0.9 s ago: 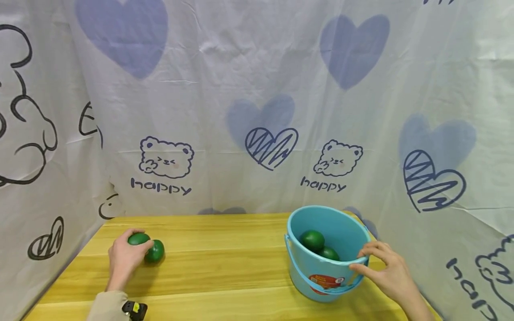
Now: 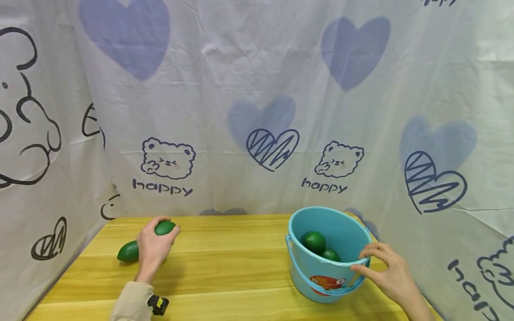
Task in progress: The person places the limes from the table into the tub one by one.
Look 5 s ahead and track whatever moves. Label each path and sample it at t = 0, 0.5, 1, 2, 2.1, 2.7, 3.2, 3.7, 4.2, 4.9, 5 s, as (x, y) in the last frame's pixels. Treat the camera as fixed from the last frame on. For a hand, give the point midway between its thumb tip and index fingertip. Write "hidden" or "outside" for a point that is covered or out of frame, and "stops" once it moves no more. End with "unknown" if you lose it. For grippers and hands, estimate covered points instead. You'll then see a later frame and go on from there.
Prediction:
green lime: (165, 230) (183, 225) (196, 221) (235, 224) (239, 224) (266, 223) (289, 220) (308, 226) (304, 234) stops
left hand: (177, 219) (196, 215) (207, 212) (240, 217) (243, 217) (268, 218) (292, 213) (309, 218) (306, 218) (295, 214) (291, 214)

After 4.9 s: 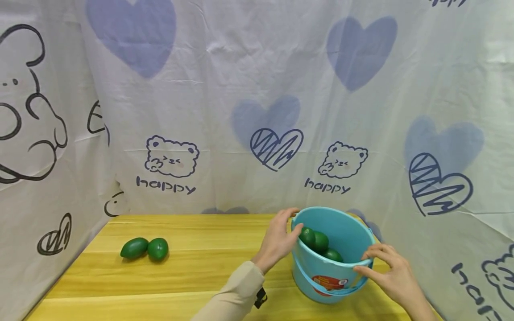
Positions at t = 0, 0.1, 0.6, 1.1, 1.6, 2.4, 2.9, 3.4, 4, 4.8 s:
left hand: (298, 214) (295, 214) (283, 214) (271, 218) (253, 224) (220, 230) (193, 229) (160, 225) (137, 228) (140, 237)

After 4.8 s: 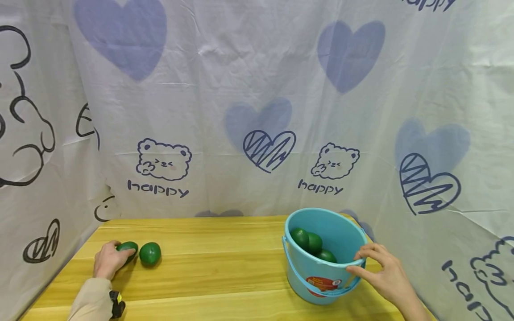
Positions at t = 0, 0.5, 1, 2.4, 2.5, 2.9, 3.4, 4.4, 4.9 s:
green lime: (125, 251) (120, 251) (123, 240) (189, 227) (193, 228) (213, 226) (232, 221) (275, 219) (298, 227)
left hand: (132, 242) (127, 242) (136, 232) (198, 224) (202, 223) (218, 222) (238, 217) (276, 215) (299, 222)

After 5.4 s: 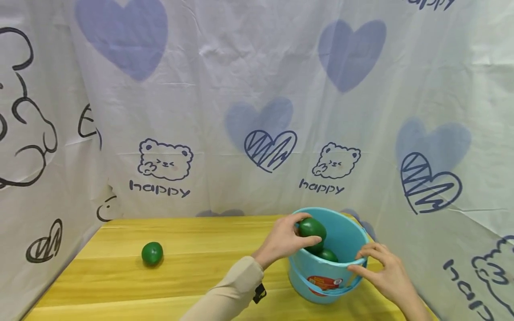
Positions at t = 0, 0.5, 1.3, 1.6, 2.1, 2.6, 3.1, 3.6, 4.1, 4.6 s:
green lime: (312, 230) (318, 229) (325, 256) stops
left hand: (312, 225) (314, 223) (297, 220) (291, 220) (281, 217) (268, 218) (252, 219) (228, 222) (198, 221) (173, 233)

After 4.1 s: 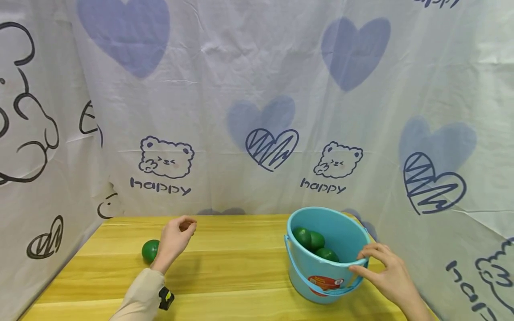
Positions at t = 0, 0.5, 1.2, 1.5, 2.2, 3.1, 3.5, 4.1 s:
green lime: (151, 251) (153, 250) (156, 247) (159, 246) (166, 233) (207, 219) (224, 215) (253, 213)
left hand: (198, 220) (174, 231) (162, 239) (166, 239) (176, 229) (213, 215) (228, 210) (256, 209)

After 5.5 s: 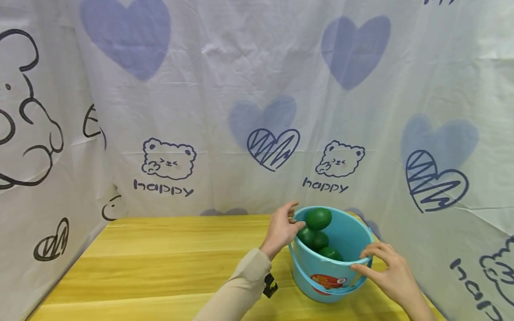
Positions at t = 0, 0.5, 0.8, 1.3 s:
green lime: (318, 218) (343, 251) stops
left hand: (298, 208) (298, 209) (295, 208) (269, 212)
right hand: (349, 258) (349, 259) (348, 258) (349, 247)

